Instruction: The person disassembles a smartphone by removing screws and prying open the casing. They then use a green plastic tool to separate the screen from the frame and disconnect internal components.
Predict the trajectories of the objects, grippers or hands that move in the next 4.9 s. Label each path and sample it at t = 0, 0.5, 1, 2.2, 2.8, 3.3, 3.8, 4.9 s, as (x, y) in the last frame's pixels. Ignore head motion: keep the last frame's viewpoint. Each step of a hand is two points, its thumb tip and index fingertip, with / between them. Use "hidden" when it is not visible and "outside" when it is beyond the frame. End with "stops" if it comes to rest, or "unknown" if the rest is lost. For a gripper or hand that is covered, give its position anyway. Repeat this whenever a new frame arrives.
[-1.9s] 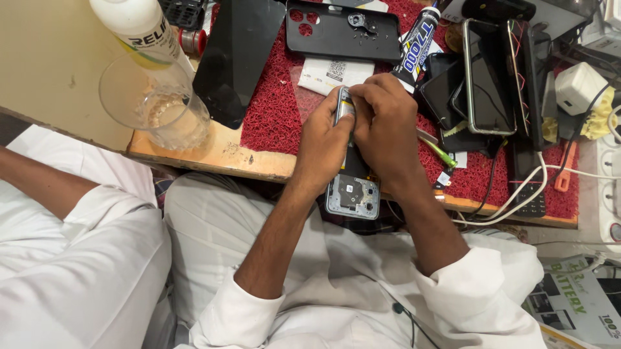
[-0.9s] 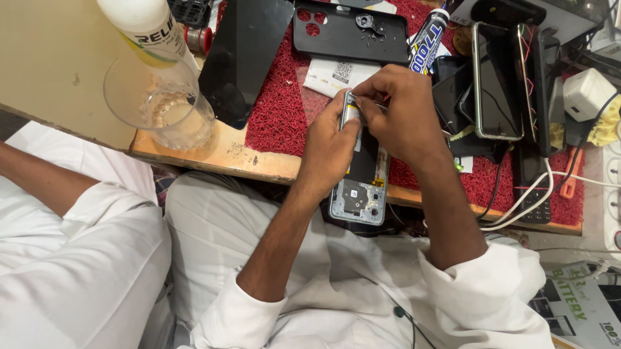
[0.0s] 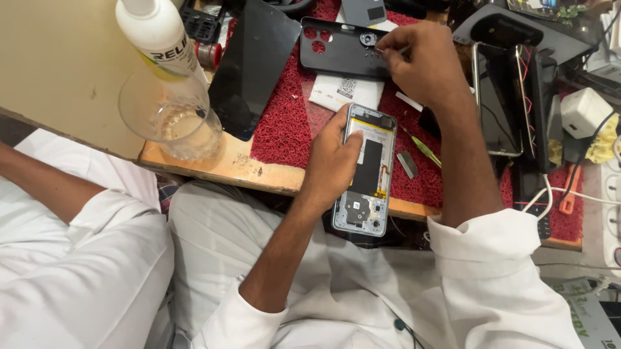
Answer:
opened light blue smartphone: (366, 170) (365, 170) (364, 169) (366, 182) stops
metal tweezers: (396, 53) (400, 39) (397, 116) (385, 138) (386, 135) (390, 132) (395, 129) (381, 133)
left hand: (359, 132)/(364, 105) (359, 132)/(366, 107) (361, 133)/(365, 105) (360, 124)/(369, 124) (358, 124)/(367, 125) (358, 130)/(363, 126) (361, 127)/(369, 125) (360, 125)/(370, 124)
right hand: (387, 49)/(379, 43) (382, 52)/(389, 46) (384, 119)/(384, 112) (372, 127)/(374, 124) (370, 129)/(371, 125) (375, 129)/(373, 125) (375, 131)/(374, 122) (375, 134)/(374, 124)

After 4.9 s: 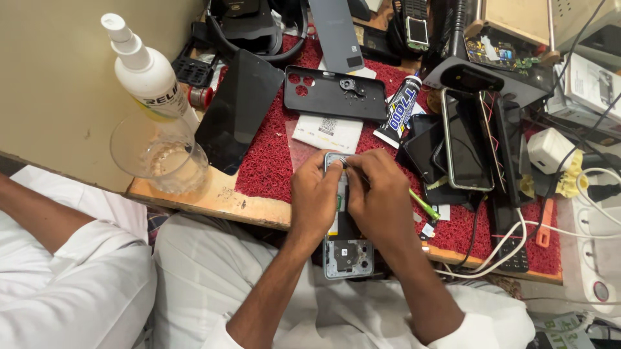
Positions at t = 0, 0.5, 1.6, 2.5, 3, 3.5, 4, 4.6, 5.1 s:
opened light blue smartphone: (347, 217) (347, 216) (347, 217) (347, 217) (359, 156) (380, 90) (391, 71) (362, 99) (398, 83)
metal tweezers: (357, 169) (363, 168) (368, 171) (367, 175) (397, 148) (371, 166) stops
left hand: (339, 161)/(349, 160) (337, 161)/(348, 159) (337, 162)/(350, 161) (337, 164)/(349, 162) (322, 109)/(335, 100) (334, 41)/(365, 18) (327, 55)/(357, 28) (325, 54)/(349, 27) (294, 50)/(338, 18)
right hand: (351, 170)/(350, 160) (355, 171)/(349, 156) (358, 171)/(351, 160) (355, 176)/(352, 164) (402, 116)/(386, 119) (378, 118)/(380, 71) (401, 100)/(390, 63) (371, 127)/(365, 84) (443, 84)/(391, 84)

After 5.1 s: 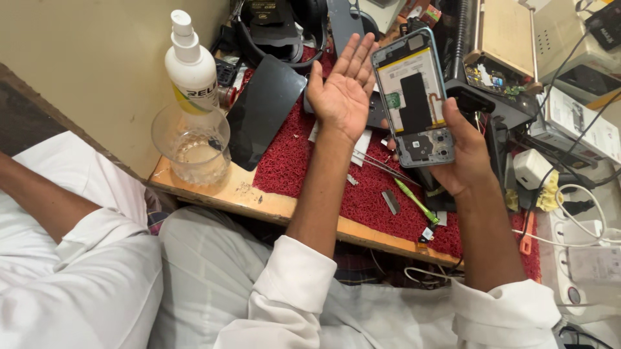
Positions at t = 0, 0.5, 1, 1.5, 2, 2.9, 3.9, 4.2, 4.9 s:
opened light blue smartphone: (413, 97) (440, 103) (346, 187) (346, 210) stops
metal tweezers: (382, 167) (382, 167) (407, 175) (396, 168) (376, 172) (367, 180) (370, 171) (367, 172) (361, 180)
left hand: (315, 60)/(357, 36) (336, 22)/(358, 9) (322, 130)/(358, 118) (338, 163)/(351, 169) (344, 167)/(352, 175) (340, 166)/(349, 175) (343, 168)/(351, 177) (342, 169)/(349, 177) (339, 172)/(346, 180)
right hand: (454, 100)/(406, 97) (498, 108)/(433, 94) (407, 169)/(410, 160) (391, 176)/(385, 158) (370, 182)/(371, 171) (358, 187)/(363, 177) (372, 187)/(366, 172) (366, 187)/(365, 174) (354, 195)/(354, 180)

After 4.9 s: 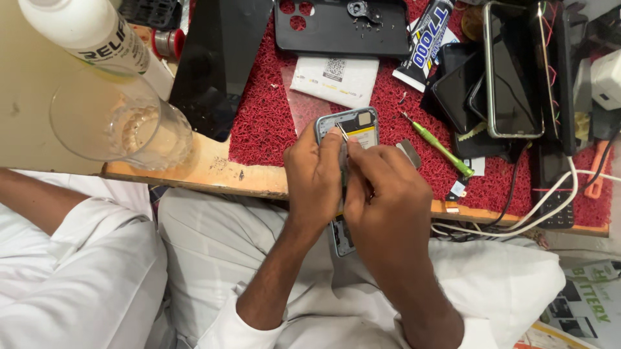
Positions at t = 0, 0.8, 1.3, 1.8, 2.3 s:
metal tweezers: (353, 147) (361, 142) (354, 137) (384, 24) (379, 79)
left hand: (333, 129)/(345, 136) (335, 130)/(348, 135) (330, 124)/(346, 137) (333, 123)/(346, 141) (301, 119)/(333, 116)
right hand: (351, 162)/(349, 142) (363, 147)/(353, 129) (354, 138)/(346, 125) (376, 32)/(357, 10) (360, 86)/(354, 58)

